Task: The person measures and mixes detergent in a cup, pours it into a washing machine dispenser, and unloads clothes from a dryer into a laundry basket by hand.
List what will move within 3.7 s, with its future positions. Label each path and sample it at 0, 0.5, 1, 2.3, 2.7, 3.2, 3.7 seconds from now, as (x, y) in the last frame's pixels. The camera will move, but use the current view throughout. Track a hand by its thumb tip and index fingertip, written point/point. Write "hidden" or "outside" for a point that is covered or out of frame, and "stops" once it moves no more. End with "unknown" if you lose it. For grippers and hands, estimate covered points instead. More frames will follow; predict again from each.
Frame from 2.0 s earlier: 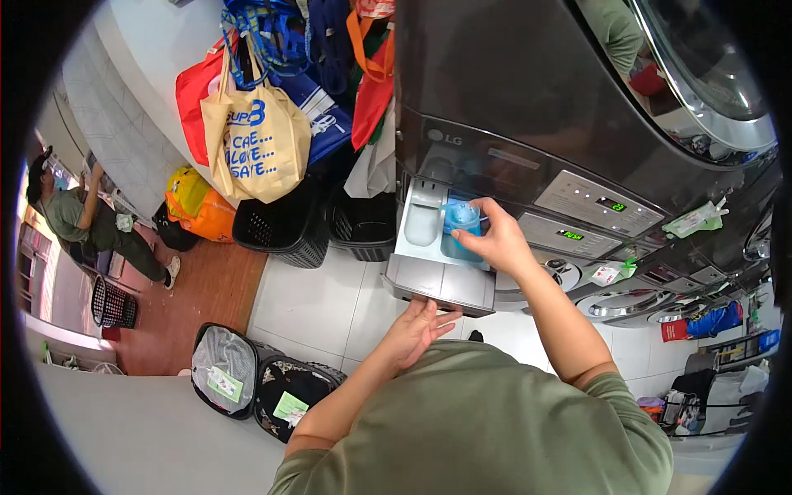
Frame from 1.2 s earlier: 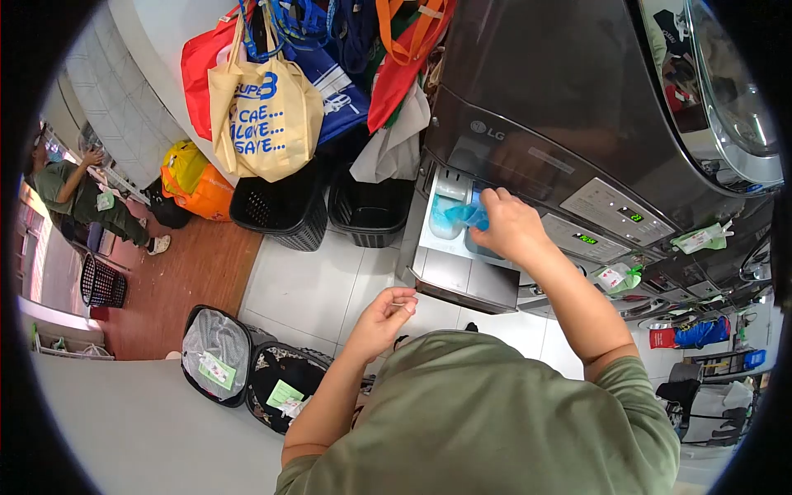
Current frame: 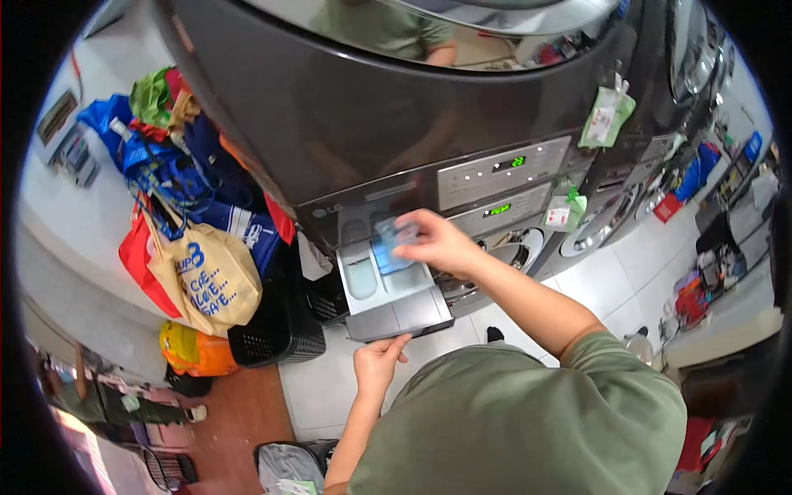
small clear measuring cup: (396, 235) (503, 231) (499, 225) (630, 297) (674, 231) (708, 253) (733, 238)
detergent dispenser drawer: (394, 298) (381, 251) (382, 251) (382, 251) hidden hidden hidden
left hand: (405, 335)/(401, 351) (375, 246)/(377, 256) (395, 334)/(393, 338) (507, 318)/(497, 322) (594, 256)/(587, 257) (652, 233)/(648, 233) (681, 206)/(676, 205)
right hand: (399, 253)/(398, 230) (498, 249)/(511, 219) (496, 246)/(505, 215) (625, 306)/(629, 287) (673, 242)/(676, 226) (705, 253)/(710, 253) (731, 238)/(735, 241)

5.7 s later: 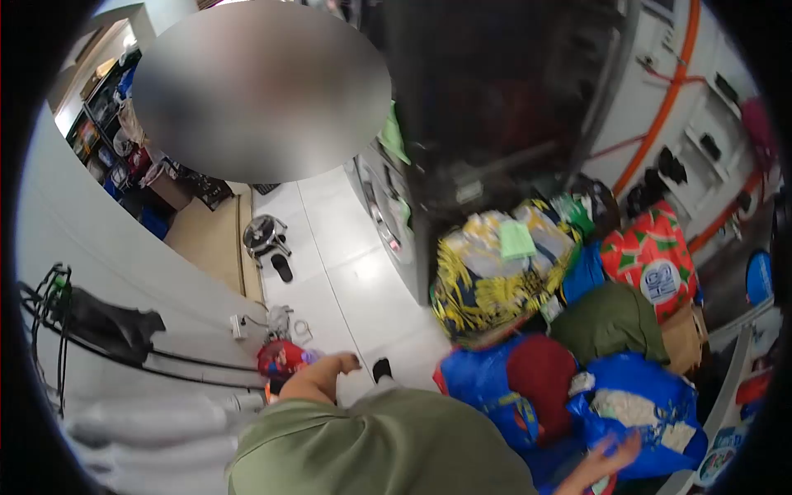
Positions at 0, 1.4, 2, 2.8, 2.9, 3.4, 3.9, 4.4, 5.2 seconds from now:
black perforated laundry basket: hidden (317, 88) (317, 88) (317, 88) (317, 88) (317, 88) (319, 93) (302, 91) (275, 78)
left hand: (363, 369)/(358, 363) (244, 205)/(244, 211) (249, 159)/(250, 162) (264, 98)/(264, 101) (264, 97)/(264, 101) (265, 90)/(264, 93) (276, 84)/(277, 86) (288, 87)/(288, 86) (263, 59)/(266, 58)
right hand: (611, 439)/(630, 436) (305, 148)/(312, 149) (288, 107)/(291, 107) (300, 90)/(303, 90) (298, 88)/(300, 89) (300, 78)/(302, 81) (313, 96)/(317, 98) (299, 93)/(303, 93) (263, 57)/(265, 58)

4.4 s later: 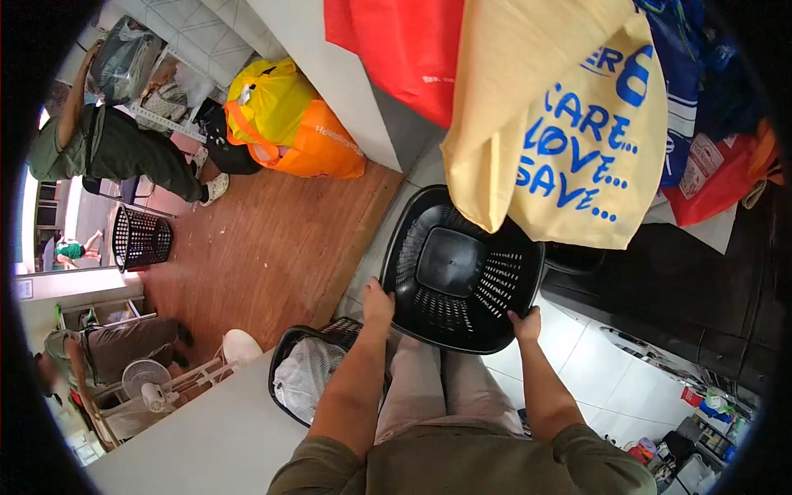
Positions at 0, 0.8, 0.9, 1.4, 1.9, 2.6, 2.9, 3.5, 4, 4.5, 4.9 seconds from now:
black perforated laundry basket: (460, 270) (282, 295) (249, 298) hidden hidden hidden hidden (608, 448) (635, 432) (629, 412) (623, 407)
left hand: (395, 295)/(376, 279) (170, 333)/(163, 301) (147, 352)/(138, 317) unknown
right hand: (510, 313)/(529, 310) outside/(343, 487) outside/(363, 473) unknown

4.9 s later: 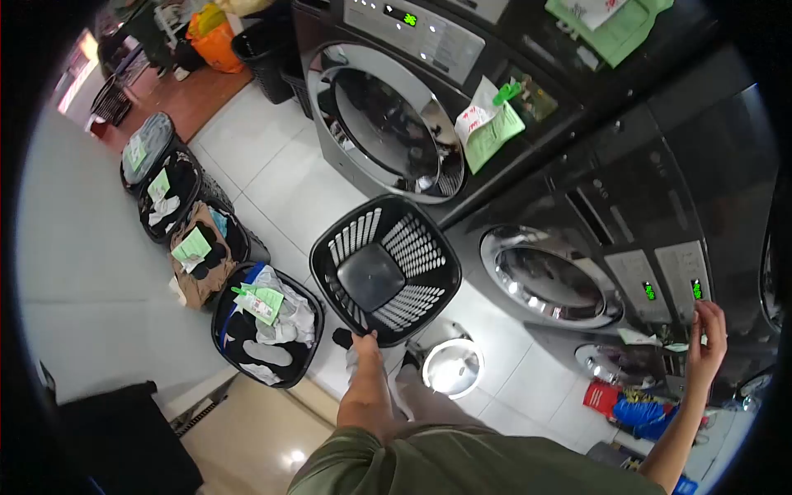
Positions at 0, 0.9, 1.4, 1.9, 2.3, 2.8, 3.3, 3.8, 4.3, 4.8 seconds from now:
black perforated laundry basket: (384, 270) (386, 279) (386, 279) (386, 279) (386, 279) (386, 279) (386, 279) (386, 279) (397, 284) (409, 285)
round steel stool: (452, 366) (452, 366) (452, 366) (452, 366) (452, 366) (452, 366) (462, 364) (455, 377) (456, 389) (456, 389)
navy blue garment: hidden hidden hidden (474, 335) (474, 335) (474, 335) (462, 310) (460, 322) (549, 318) (398, 282)
dark green sock: hidden hidden hidden (451, 319) (451, 319) (451, 319) (451, 319) (482, 333) (538, 357) (506, 379)
left hand: (375, 333)/(360, 323) (302, 445)/(299, 438) (306, 474)/(303, 469) (306, 397)/(308, 395) (320, 427)/(320, 419) (348, 434)/(342, 426) (459, 378)/(449, 365) (443, 375)/(436, 364) (418, 348)/(420, 336) (388, 413)/(385, 405)

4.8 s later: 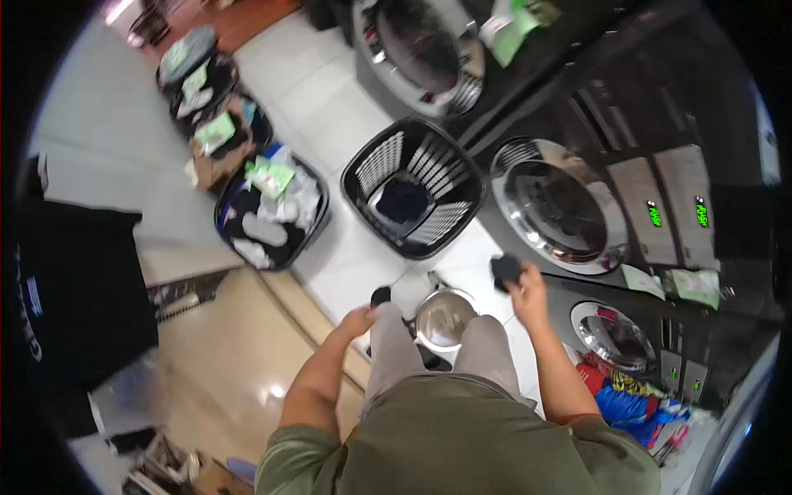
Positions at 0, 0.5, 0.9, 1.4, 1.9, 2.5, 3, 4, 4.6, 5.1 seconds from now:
dark green sock: (505, 271) (749, 314) hidden hidden hidden (772, 244) (772, 244) hidden hidden hidden

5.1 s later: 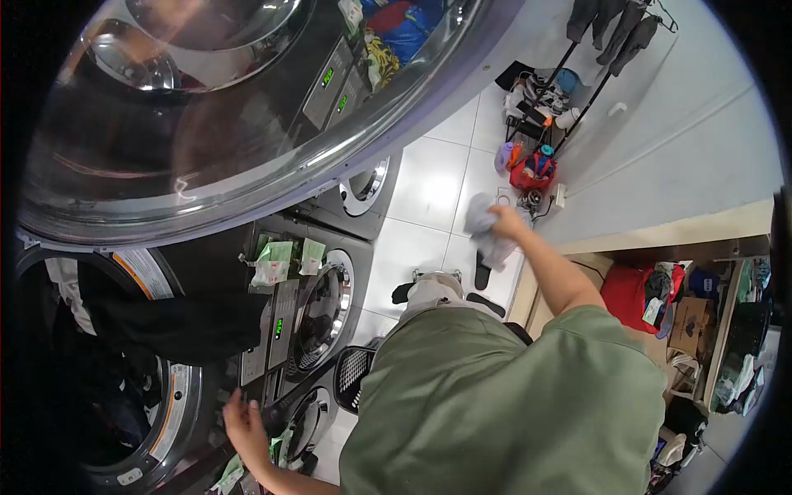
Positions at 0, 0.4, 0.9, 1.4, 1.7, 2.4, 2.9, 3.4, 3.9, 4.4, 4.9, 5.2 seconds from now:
black garment with white logo: (88, 360) (88, 360) (77, 356) (162, 350) (199, 478) (349, 442) (379, 443) (346, 419) (387, 362) stops
small red cloth: (105, 425) (105, 425) (105, 425) (105, 425) (105, 425) (105, 425) (105, 425) (105, 425) (105, 425) (389, 308) (379, 341) (371, 391)
pale yellow and white cloth: hidden hidden hidden (405, 350) (405, 350) (405, 350) (405, 350) (405, 350) (405, 350) (409, 347) (413, 343) (405, 386)
left hand: (252, 407)/(239, 394) (111, 427)/(103, 423) (83, 428)/(86, 434) (151, 445)/(146, 427) unknown
right hand: (497, 225)/(486, 210) (510, 207)/(504, 197) (132, 384)/(106, 348) (193, 399)/(187, 399) (116, 356)/(97, 345) (136, 400)/(127, 401) (290, 474)/(286, 477) (301, 486)/(301, 493) (338, 385)/(332, 385) (387, 311)/(378, 319) (375, 342)/(379, 342) (364, 383)/(367, 381)

